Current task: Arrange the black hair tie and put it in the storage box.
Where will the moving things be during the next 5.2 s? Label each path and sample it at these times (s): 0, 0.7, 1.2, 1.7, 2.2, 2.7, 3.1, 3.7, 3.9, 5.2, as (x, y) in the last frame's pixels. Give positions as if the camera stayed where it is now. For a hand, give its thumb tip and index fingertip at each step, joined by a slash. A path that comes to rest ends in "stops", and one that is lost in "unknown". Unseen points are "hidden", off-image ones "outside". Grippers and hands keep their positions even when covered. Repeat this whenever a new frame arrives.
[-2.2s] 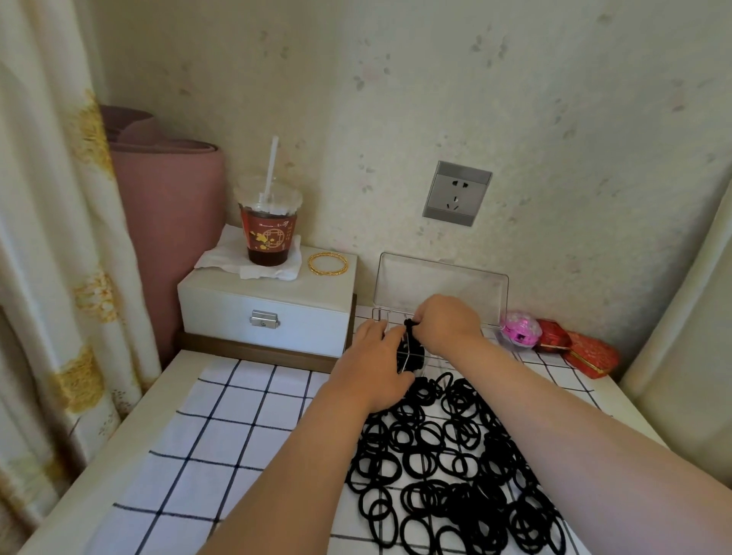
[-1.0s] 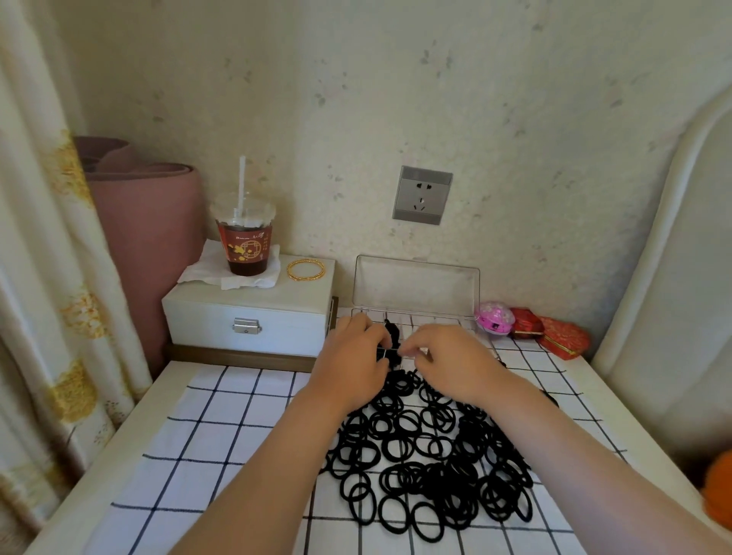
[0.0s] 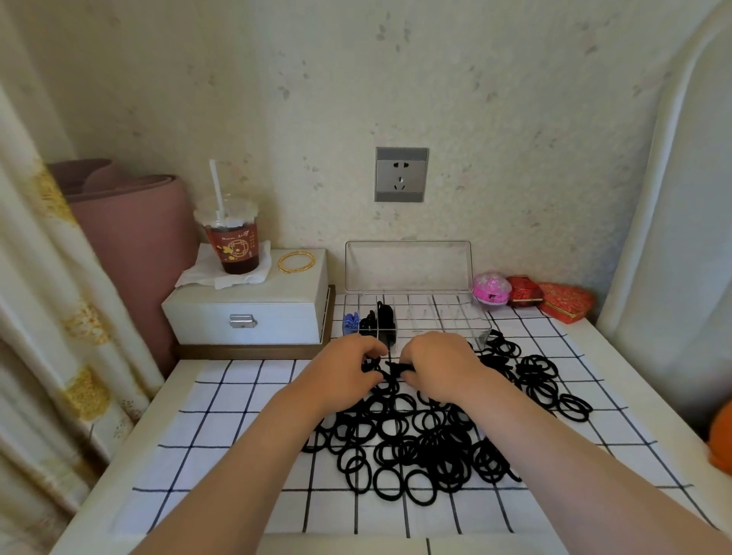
bunch of black hair ties: (372, 365) (354, 337) (321, 347) (333, 342) (374, 343) (371, 355) (361, 346) (380, 346) (379, 348) (403, 311)
left hand: (381, 371)/(388, 343) (350, 334)/(359, 333) (316, 338)/(331, 336) (337, 335)/(336, 327) (367, 326)/(379, 334) (365, 340)/(370, 333) (353, 340)/(355, 332) (382, 333)/(389, 333) (378, 352)/(386, 338) (388, 346)/(381, 301)
right hand: (402, 369)/(408, 371) (391, 334)/(378, 340) (363, 375)/(350, 359) (373, 355)/(368, 358) (378, 336)/(373, 340) (365, 344)/(366, 365) (376, 357)/(380, 356) (371, 330)/(380, 333) (368, 330)/(385, 339) (399, 302)/(403, 311)

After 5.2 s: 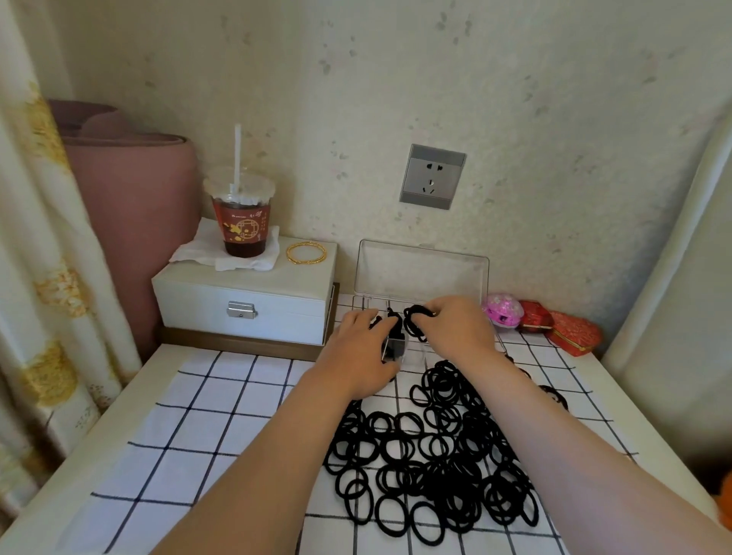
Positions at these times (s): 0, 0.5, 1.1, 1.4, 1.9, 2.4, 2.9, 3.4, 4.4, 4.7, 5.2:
bunch of black hair ties: (417, 322) (415, 332) (414, 345) stops
bunch of black hair ties: hidden hidden hidden hidden hidden (420, 438) (401, 408) (398, 374) (403, 373) (366, 356) (360, 357)
left hand: (398, 358)/(395, 308) (409, 366)/(406, 311) (410, 367)/(408, 312) (407, 364)/(405, 311) (427, 451)/(423, 430) (416, 438)/(415, 424) (388, 387)/(385, 402) (378, 371)/(376, 382) (401, 363)/(408, 372) (362, 350)/(362, 358) (363, 354)/(355, 363)
right hand: (414, 312)/(416, 322) (414, 329)/(420, 341) (421, 329)/(411, 332) (423, 337)/(410, 318) (445, 476)/(423, 428) (442, 438)/(417, 425) (420, 420)/(399, 399) (425, 382)/(412, 359) (401, 379)/(393, 369) (398, 376)/(386, 360) (394, 415)/(376, 403)

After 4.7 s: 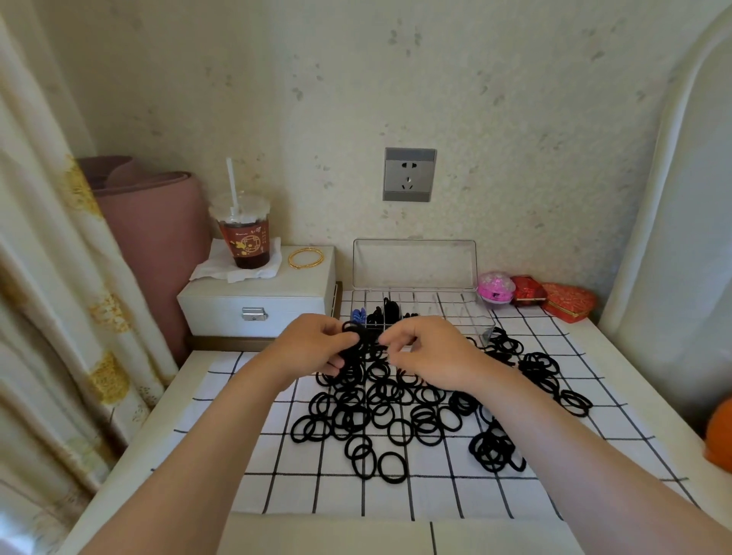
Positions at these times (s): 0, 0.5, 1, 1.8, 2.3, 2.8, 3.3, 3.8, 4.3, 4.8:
bunch of black hair ties: (360, 340) (356, 342) (366, 339) (391, 346) (394, 339) (411, 324) (409, 293) (409, 312) (399, 312) (407, 313)
left hand: (356, 335)/(357, 342) (358, 339)/(353, 347) (365, 335)/(363, 342) (391, 334)/(397, 343) (389, 331)/(395, 335) (393, 310)/(401, 319) (389, 305)/(387, 280) (406, 323)/(403, 290) (405, 324)/(396, 285) (389, 326)/(396, 293)
right hand: (389, 354)/(378, 342) (393, 389)/(377, 381) (390, 343)/(387, 341) (391, 337)/(392, 340) (391, 331)/(389, 331) (407, 320)/(405, 321) (406, 290)/(409, 295) (410, 306)/(411, 310) (405, 317)/(409, 331) (412, 304)/(397, 300)

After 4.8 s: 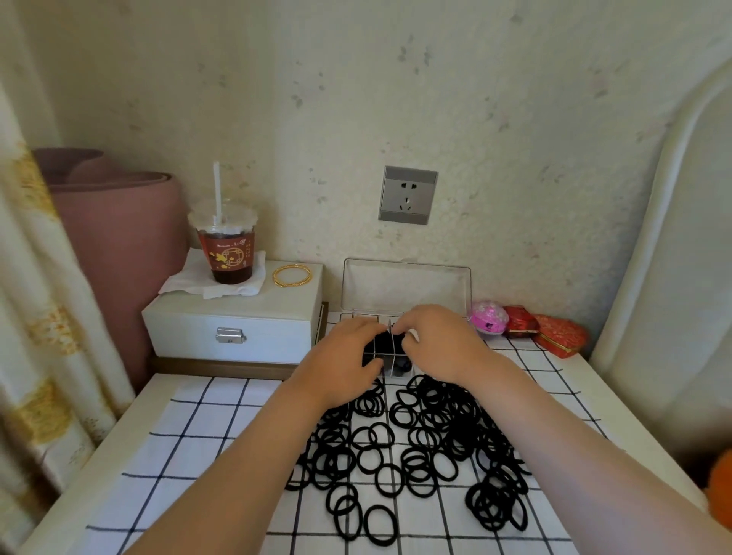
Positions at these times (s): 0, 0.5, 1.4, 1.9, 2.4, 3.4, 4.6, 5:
bunch of black hair ties: hidden hidden (387, 478) (378, 436) (360, 452) (343, 426) (345, 433) (345, 389)
left hand: (381, 356)/(390, 320) (339, 464)/(336, 456) (336, 450)/(344, 450) (323, 471)/(341, 464) (304, 411)/(311, 413) (291, 437)/(307, 426) (301, 402)/(312, 387) (337, 395)/(344, 385)
right hand: (406, 333)/(390, 327) (367, 498)/(351, 478) (387, 482)/(370, 465) (377, 430)/(373, 433) (352, 449)/(338, 446) (346, 419)/(326, 419) (342, 431)/(351, 437) (343, 386)/(336, 396)

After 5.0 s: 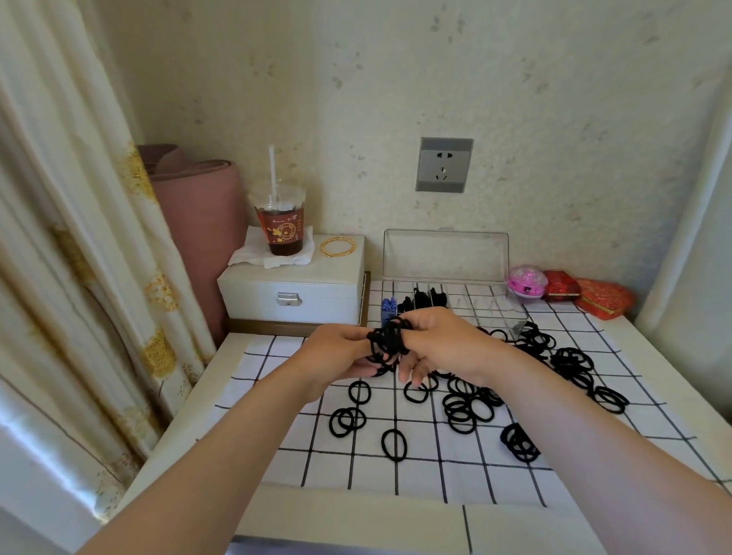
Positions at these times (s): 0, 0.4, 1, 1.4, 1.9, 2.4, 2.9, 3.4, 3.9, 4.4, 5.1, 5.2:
bunch of black hair ties: (390, 340) (395, 345) (404, 336) (422, 335) (442, 332) (415, 282) (406, 307) (407, 305) stops
left hand: (383, 346)/(389, 338) (390, 325)/(405, 338) (397, 332)/(402, 322) (422, 323)/(417, 316) (433, 322)/(438, 317) (403, 313)/(398, 296) (402, 322)/(399, 297) (398, 318)/(398, 313) (394, 322)/(396, 312) (395, 320)/(397, 290) (352, 408)/(370, 395) (353, 398)/(372, 390)
right hand: (388, 337)/(382, 346) (398, 345)/(394, 351) (402, 336)/(406, 322) (425, 332)/(420, 326) (441, 330)/(439, 325) (412, 275)/(415, 277) (411, 294)/(413, 297) (403, 302)/(405, 308) (389, 307)/(401, 313) (404, 309)/(395, 299) (419, 382)/(434, 394) (416, 385)/(425, 394)

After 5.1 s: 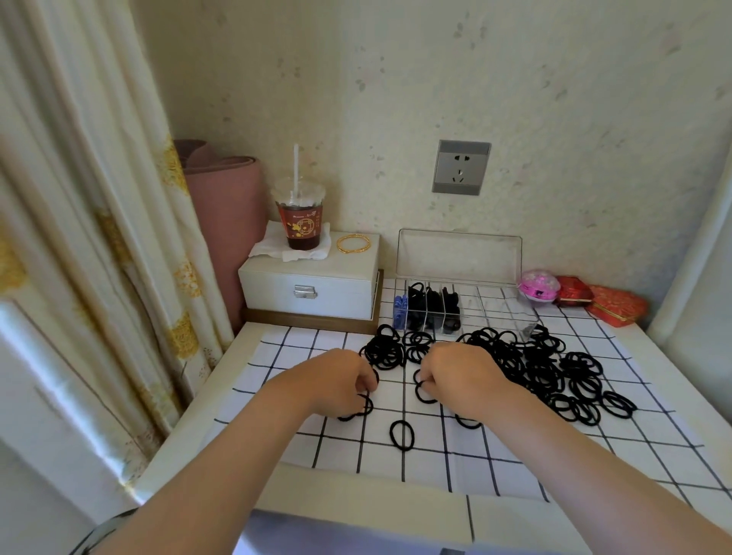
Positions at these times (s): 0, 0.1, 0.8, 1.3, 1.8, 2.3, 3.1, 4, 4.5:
bunch of black hair ties: (424, 387) (421, 388) (404, 427) (404, 420) (391, 348) (386, 353) (396, 339) (388, 344) (412, 341)
left hand: (362, 398)/(380, 386) (364, 388)/(382, 382) (367, 389)/(371, 387) (365, 375)/(373, 373) (350, 342)/(366, 342) (375, 349)/(378, 346) (382, 343)/(390, 341) (392, 343)/(403, 341) (407, 329)/(410, 327)
right hand: (428, 377)/(442, 389) (425, 380)/(434, 388) (400, 420)/(383, 411) (403, 410)/(400, 413) (398, 343)/(383, 336) (400, 362)/(401, 366) (405, 329)/(399, 328) (394, 340)/(392, 335) (411, 338)/(410, 338)

